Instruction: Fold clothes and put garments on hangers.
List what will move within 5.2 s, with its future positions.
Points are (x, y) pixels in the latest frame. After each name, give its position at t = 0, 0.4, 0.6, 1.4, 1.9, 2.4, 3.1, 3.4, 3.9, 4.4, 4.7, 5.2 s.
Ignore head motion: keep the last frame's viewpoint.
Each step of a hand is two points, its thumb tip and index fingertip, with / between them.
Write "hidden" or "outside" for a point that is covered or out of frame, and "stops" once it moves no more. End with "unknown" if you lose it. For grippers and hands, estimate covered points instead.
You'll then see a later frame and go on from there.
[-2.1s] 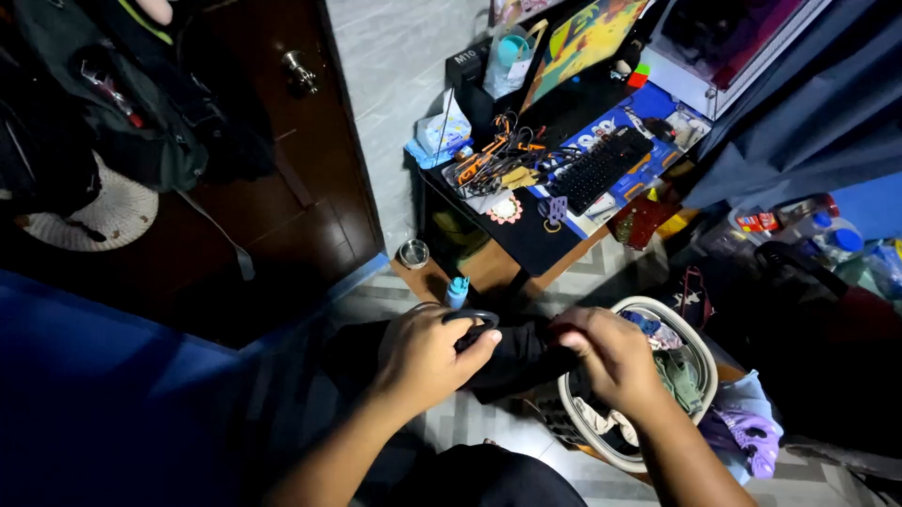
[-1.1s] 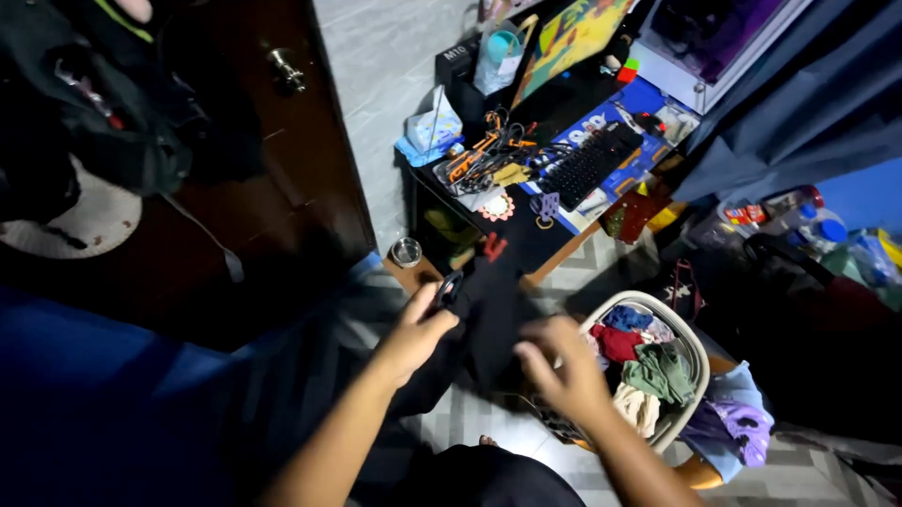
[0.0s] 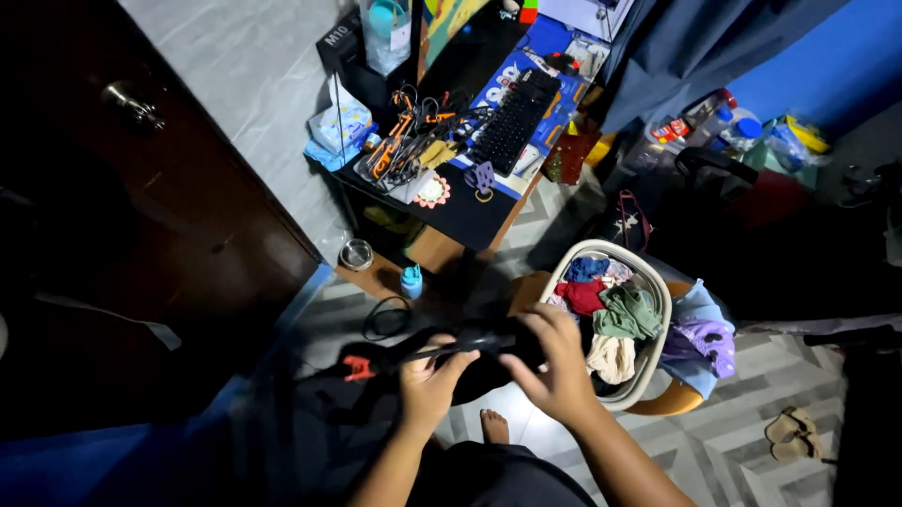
black garment on hanger: (444, 366) (394, 357) (389, 331) hidden hidden (382, 258) (384, 216) (386, 212) (388, 198) (395, 163) (371, 187) (347, 258)
red clothespin: (358, 369) (286, 390) (277, 373) hidden hidden hidden hidden hidden hidden (341, 187) (325, 187) (297, 234)
red clothespin: hidden hidden hidden hidden hidden hidden hidden hidden (459, 72) (451, 98) (435, 122) (436, 197)
left hand: (471, 354)/(463, 349) (393, 330)/(385, 331) (383, 318)/(375, 320) unknown
right hand: (505, 357)/(523, 315) (557, 280)/(561, 274) (535, 239)/(540, 231) (474, 112)/(478, 112) (453, 107)/(466, 110) (459, 114)/(459, 112) (465, 111)/(461, 106) (467, 101)/(468, 100) (464, 71)/(468, 68) (467, 106)/(459, 88) (444, 132)/(444, 119) (432, 221)/(433, 180)

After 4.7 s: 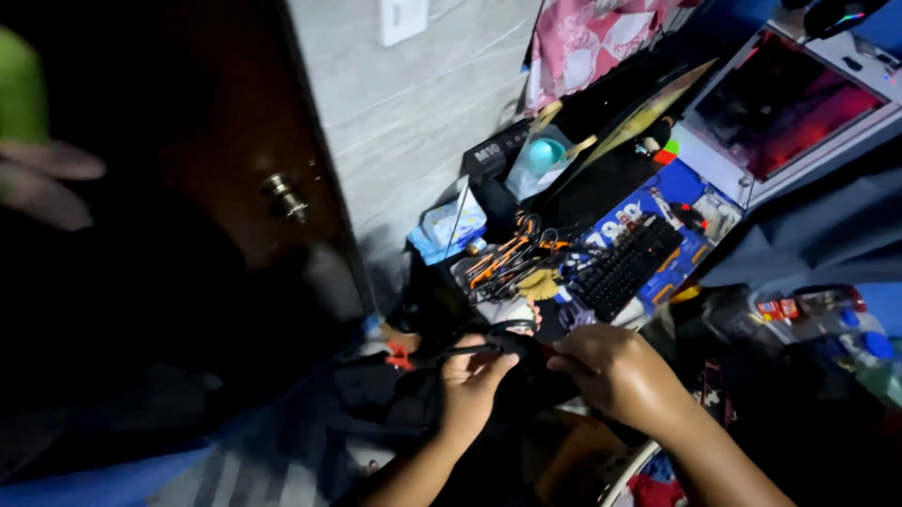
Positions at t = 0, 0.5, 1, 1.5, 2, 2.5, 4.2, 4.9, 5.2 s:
black garment on hanger: (451, 387) (395, 472) outside outside outside outside hidden outside hidden
red clothespin: (400, 358) (354, 417) (451, 430) outside outside hidden hidden hidden hidden
red clothespin: (548, 352) (526, 447) outside outside hidden outside hidden outside hidden
left hand: (511, 359)/(501, 353) (481, 444)/(466, 429) outside outside outside unknown
right hand: (556, 370)/(560, 351) (513, 476)/(527, 424) outside outside outside unknown

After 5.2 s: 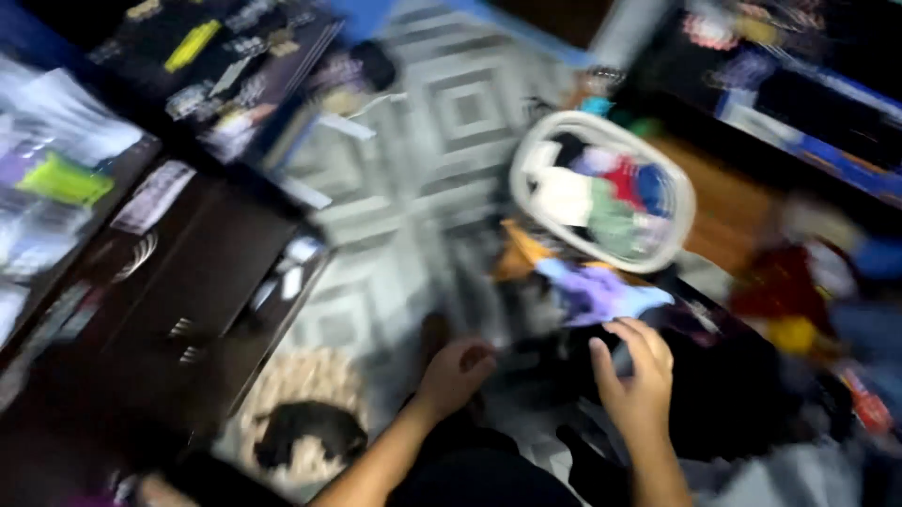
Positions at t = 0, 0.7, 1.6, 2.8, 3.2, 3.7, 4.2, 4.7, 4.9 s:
white lint roller roll: (292, 283) (292, 283) (292, 283) (444, 305) (501, 238) (527, 245) (484, 234) (465, 266) (459, 273)
left hand: (492, 365)/(490, 354) (306, 389)/(306, 384) (336, 279)/(322, 271) (423, 291)/(423, 268) (451, 233)/(446, 198) (447, 216)/(449, 153) (357, 163)/(379, 113) (336, 186)/(364, 158) (321, 197)/(349, 158)
right hand: (596, 344)/(611, 330) (360, 317)/(361, 309) (429, 234)/(430, 235) (444, 260)/(443, 245) (508, 221)/(505, 206) (532, 237)/(528, 224) (450, 225)/(452, 205) (404, 248)/(410, 230) (396, 252)/(398, 234)

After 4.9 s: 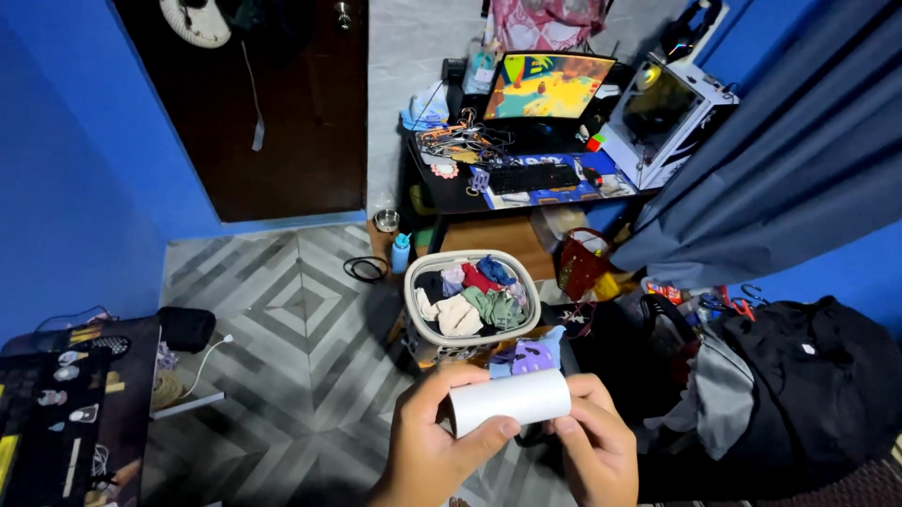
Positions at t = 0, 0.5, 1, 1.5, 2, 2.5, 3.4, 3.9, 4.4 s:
white lint roller roll: (509, 403) (494, 396) (508, 400) (516, 407) (513, 392) stops
left hand: (512, 424)/(487, 381) (525, 424)/(514, 375) (547, 426)/(539, 382) (560, 435)/(552, 395) (552, 421)/(550, 392) (548, 417)/(546, 390) (548, 415)/(547, 392) (549, 416)/(547, 390) (547, 412)/(543, 383)
right hand: (558, 419)/(544, 405) (546, 437)/(530, 421) (560, 440)/(565, 411) (563, 442)/(565, 426) (552, 440)/(561, 419) (556, 433)/(562, 418) (556, 436)/(561, 417) (555, 434)/(562, 419) (558, 429)/(559, 407)

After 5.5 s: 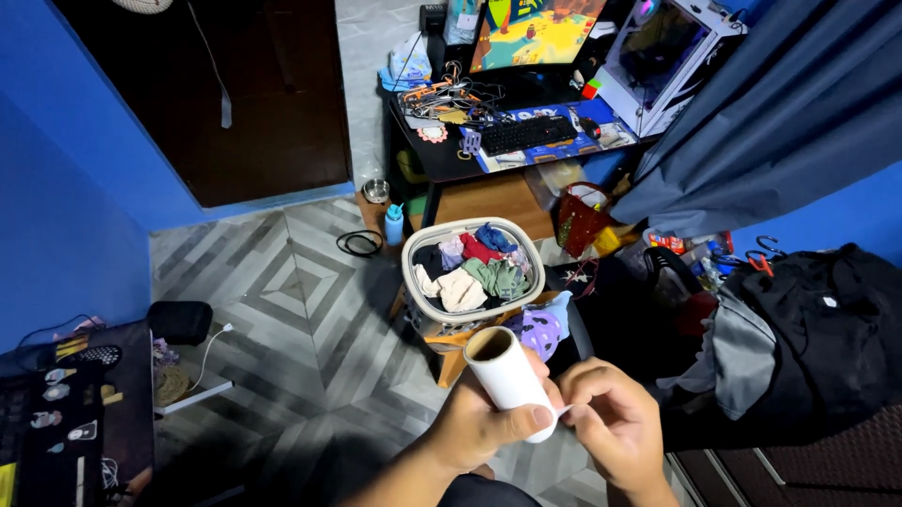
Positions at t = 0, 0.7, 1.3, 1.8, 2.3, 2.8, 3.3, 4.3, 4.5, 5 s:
white lint roller roll: (510, 382) (514, 361) (509, 367) (513, 373) (508, 366) (498, 369) (497, 372) (567, 450) (567, 430) (559, 406)
white lint roller sheet: (562, 411) (547, 421) (553, 404) (560, 407) (565, 400) (566, 378) (562, 381) (602, 409) (602, 405) (604, 389)
left hand: (542, 415)/(538, 376) (518, 385)/(521, 336) (516, 387)/(519, 349) (525, 401)/(520, 335) (528, 409)/(510, 323) (486, 381)/(497, 321) (498, 374)/(500, 327) (561, 498)/(575, 363) (571, 506)/(564, 347) (570, 450)/(569, 346)
right hand: (574, 409)/(578, 408) (551, 453)/(553, 391) (578, 408)/(572, 423) (600, 405)/(594, 417) (614, 391)/(607, 403) (638, 362)/(622, 370) (631, 362)/(618, 370) (647, 364)/(638, 373) (656, 365)/(646, 374) (670, 355)/(658, 366)

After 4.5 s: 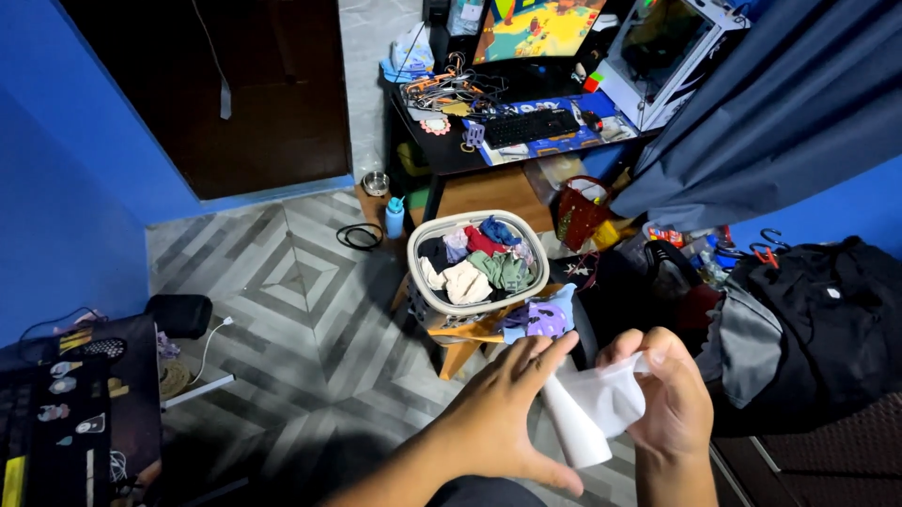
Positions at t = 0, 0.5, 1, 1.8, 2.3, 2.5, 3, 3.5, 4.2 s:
white lint roller roll: (572, 418) (565, 395) (612, 413) (829, 503) outside outside outside outside outside
white lint roller sheet: (606, 394) (608, 380) (648, 374) outside outside outside outside hidden hidden
left hand: (575, 494)/(569, 337) (574, 439)/(576, 335) (596, 463)/(608, 364) outside/(853, 443) outside outside outside outside outside
right hand: (660, 355)/(650, 364) (674, 346)/(662, 357) (737, 365)/(736, 371) outside outside outside outside outside outside

